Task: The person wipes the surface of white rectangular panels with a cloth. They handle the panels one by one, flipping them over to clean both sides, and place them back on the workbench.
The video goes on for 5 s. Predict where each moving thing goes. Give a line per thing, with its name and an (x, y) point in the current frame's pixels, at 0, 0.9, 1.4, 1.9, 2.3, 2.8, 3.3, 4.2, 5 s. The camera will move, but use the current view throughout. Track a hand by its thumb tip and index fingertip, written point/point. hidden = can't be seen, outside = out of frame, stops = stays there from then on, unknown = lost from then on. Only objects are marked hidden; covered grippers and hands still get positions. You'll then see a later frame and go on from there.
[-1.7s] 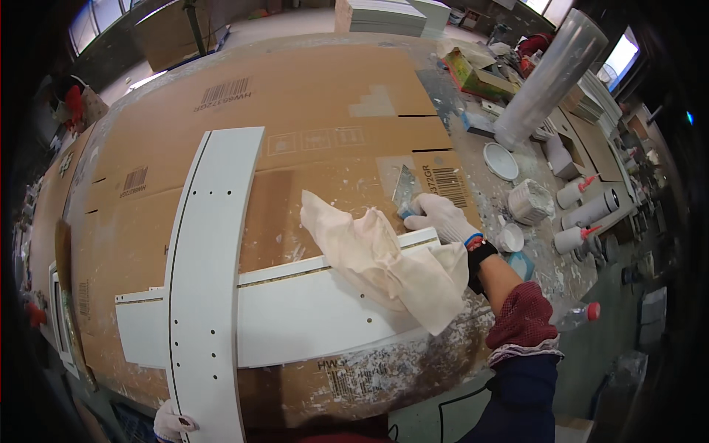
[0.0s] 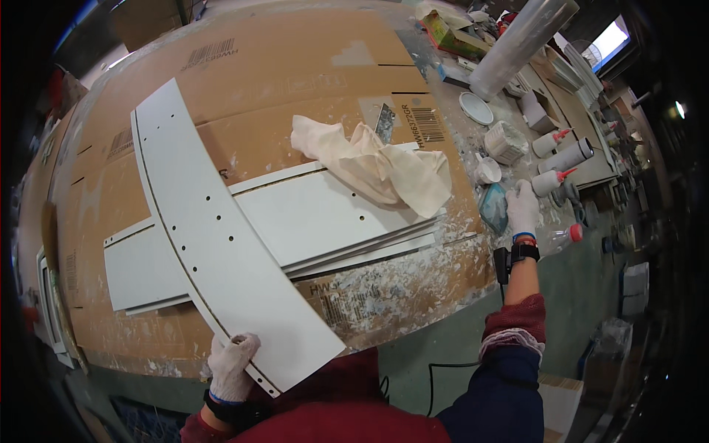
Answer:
white panel with groove and drilled holes: (211, 238) (223, 244) (215, 252) (217, 249) (213, 250) (215, 247) (216, 250) (207, 276) (169, 246)
small blue-wrapped filler stick: hidden (361, 383) (273, 411) (278, 410) (365, 373) (348, 367) (339, 389) (306, 390) (421, 284)
left hand: (246, 337)/(246, 333) (254, 313)/(265, 303) (269, 323)/(277, 308) (274, 325)/(282, 309) (260, 329)/(267, 315) (258, 328)/(264, 315) (258, 341)/(261, 324) (212, 365)/(213, 359) (119, 389)/(102, 352)
right hand: (510, 192)/(518, 187) (387, 381)/(384, 371) (300, 409)/(284, 398) (310, 409)/(293, 396) (390, 368)/(391, 357) (376, 363)/(372, 355) (364, 380)/(354, 371) (328, 379)/(321, 364) (433, 283)/(434, 273)

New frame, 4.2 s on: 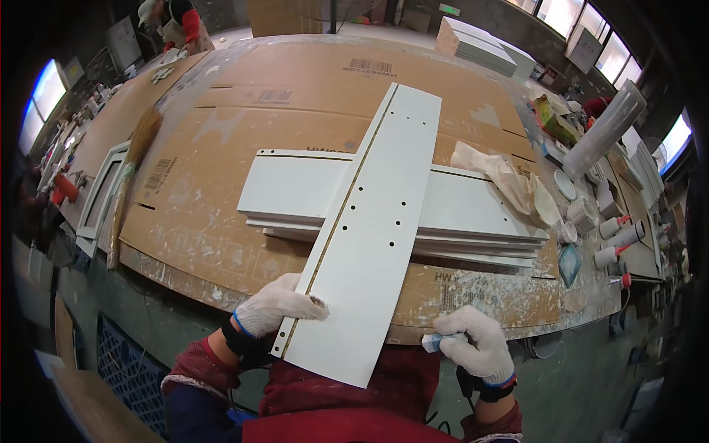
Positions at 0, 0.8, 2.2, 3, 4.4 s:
white panel with groove and drilled holes: (371, 221) (347, 182) (303, 247) (325, 253) (340, 247)
cream wiping cloth: (510, 183) (510, 183) (510, 183) (453, 144) (345, 205)
small blue-wrapped filler stick: (436, 342) (519, 294) (508, 289) (508, 289) hidden
left hand: (324, 308)/(324, 305) (182, 287)/(193, 239) (176, 334)/(206, 311) (231, 349)/(239, 326) (218, 360)/(219, 345)
right hand: (445, 345)/(442, 331) (522, 300)/(525, 292) (375, 232)/(360, 243) (464, 171)/(460, 132) (314, 271)/(315, 253)

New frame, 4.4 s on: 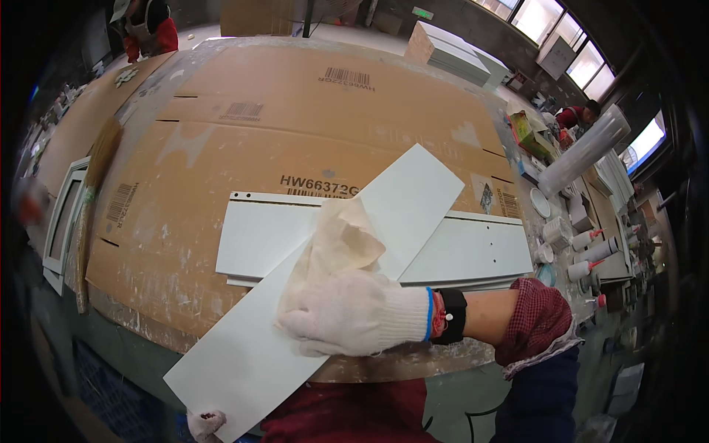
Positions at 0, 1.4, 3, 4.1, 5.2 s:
white panel with groove and drilled holes: (321, 282) (275, 326) (231, 290) (310, 278) (301, 252)
cream wiping cloth: (335, 255) (283, 405) hidden hidden (421, 343)
left hand: (214, 411)/(211, 394) (213, 374)/(246, 350) (305, 323)/(281, 305) (263, 346)/(268, 329) (216, 392)/(184, 369)
right hand: (311, 333)/(309, 312) outside/(316, 435) (287, 318)/(257, 267) (437, 157)/(425, 130) (503, 314)/(515, 302)

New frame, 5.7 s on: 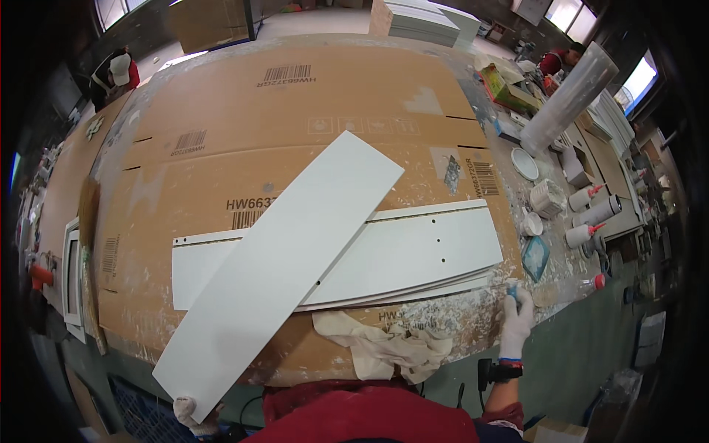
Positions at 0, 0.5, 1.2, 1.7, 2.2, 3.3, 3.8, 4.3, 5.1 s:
white panel with groove and drilled holes: (282, 264) (287, 269) (302, 279) (299, 278) (273, 265) (290, 288) (295, 286) (299, 287) (308, 292)
small blue-wrapped filler stick: (513, 291) (432, 173) (409, 164) (440, 160) (504, 293) (480, 302) stops
small metal scraper blade: (452, 173) (452, 173) (452, 173) (452, 173) (452, 173) (450, 169) (443, 166) (442, 166) (373, 166)
left hand: (187, 399)/(188, 385) (187, 406)/(188, 382) (183, 411)/(183, 394) (182, 410)/(181, 394) (175, 390)/(173, 375) (173, 418)/(169, 399) (177, 421)/(171, 402) (185, 424)/(177, 406) (203, 428)/(193, 410)
right hand: (508, 299)/(512, 290) (452, 176)/(450, 169) (426, 164)/(431, 164) (459, 161)/(459, 153) (507, 299)/(513, 292) (445, 171)/(457, 170) (447, 170)/(456, 173) (446, 172)/(454, 174) (384, 176)/(390, 171)

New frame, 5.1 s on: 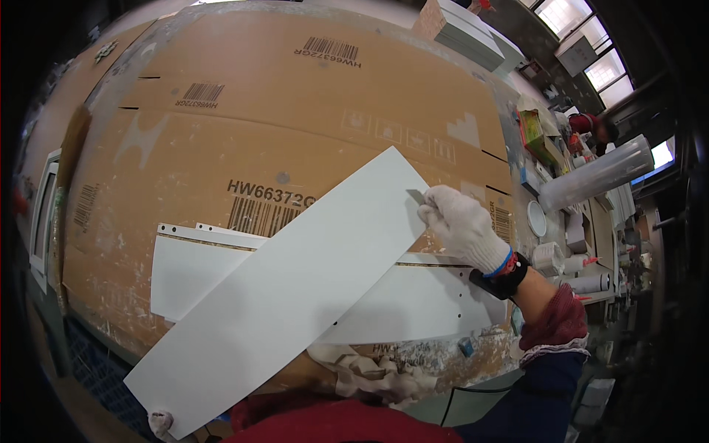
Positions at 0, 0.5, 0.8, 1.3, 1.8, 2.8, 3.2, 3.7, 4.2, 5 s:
small metal scraper blade: (417, 196) (412, 207) (432, 194) (452, 173) (449, 165) (427, 180) (372, 209) (454, 160) (434, 180) (462, 164)
left hand: (163, 413)/(153, 391) (159, 414)/(150, 392) (169, 422)/(154, 401) (169, 416)/(157, 397) (169, 418)/(158, 401) (167, 419)/(157, 402) (170, 420)/(161, 404) (170, 415)/(164, 402) (165, 413)/(162, 402) (170, 399)/(172, 390)
right hand: (425, 210)/(431, 205) (422, 217)/(428, 208) (440, 206)/(445, 201) (452, 184)/(461, 184) (451, 180)/(456, 178) (430, 191)/(435, 186) (391, 221)/(399, 213) (455, 176)/(462, 173) (438, 186)/(445, 182) (463, 172)/(469, 168)

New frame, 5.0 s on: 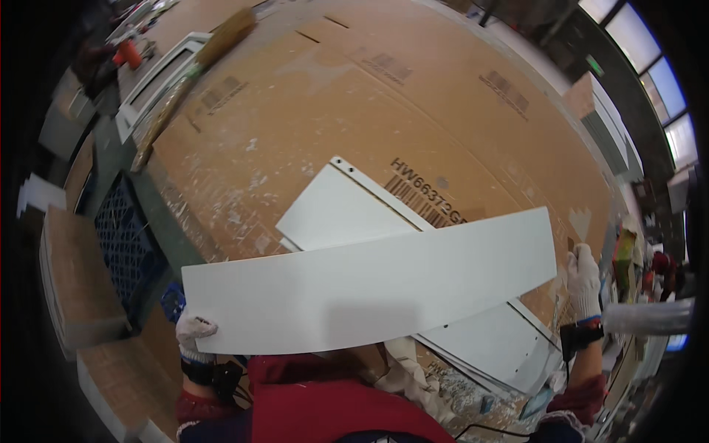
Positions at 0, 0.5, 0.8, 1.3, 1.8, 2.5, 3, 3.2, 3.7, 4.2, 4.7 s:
white panel with groove and drilled holes: (382, 288) (376, 275) (392, 267) (333, 192) (263, 141) stops
small metal scraper blade: (571, 245) (524, 226) (528, 234) (582, 258) (554, 312) hidden hidden hidden hidden (331, 147) (411, 242)
left hand: (200, 312)/(207, 305) (206, 294)/(189, 264) (230, 313)/(229, 287) (198, 256)/(216, 249) (182, 208)/(195, 200) (303, 218)/(295, 172) (318, 221)/(302, 170) (320, 241)/(302, 181) (324, 256)/(308, 198) (334, 252)/(315, 200) (325, 252)/(309, 202)
right hand: (567, 252)/(572, 250) (530, 240)/(531, 242) (533, 247)/(535, 251) (584, 274)/(581, 272) (555, 323)/(553, 327) (375, 279)/(381, 270) (556, 343)/(558, 345) (570, 366)/(571, 370) (500, 275)/(509, 280) (339, 165)/(353, 162) (433, 247)/(415, 240)

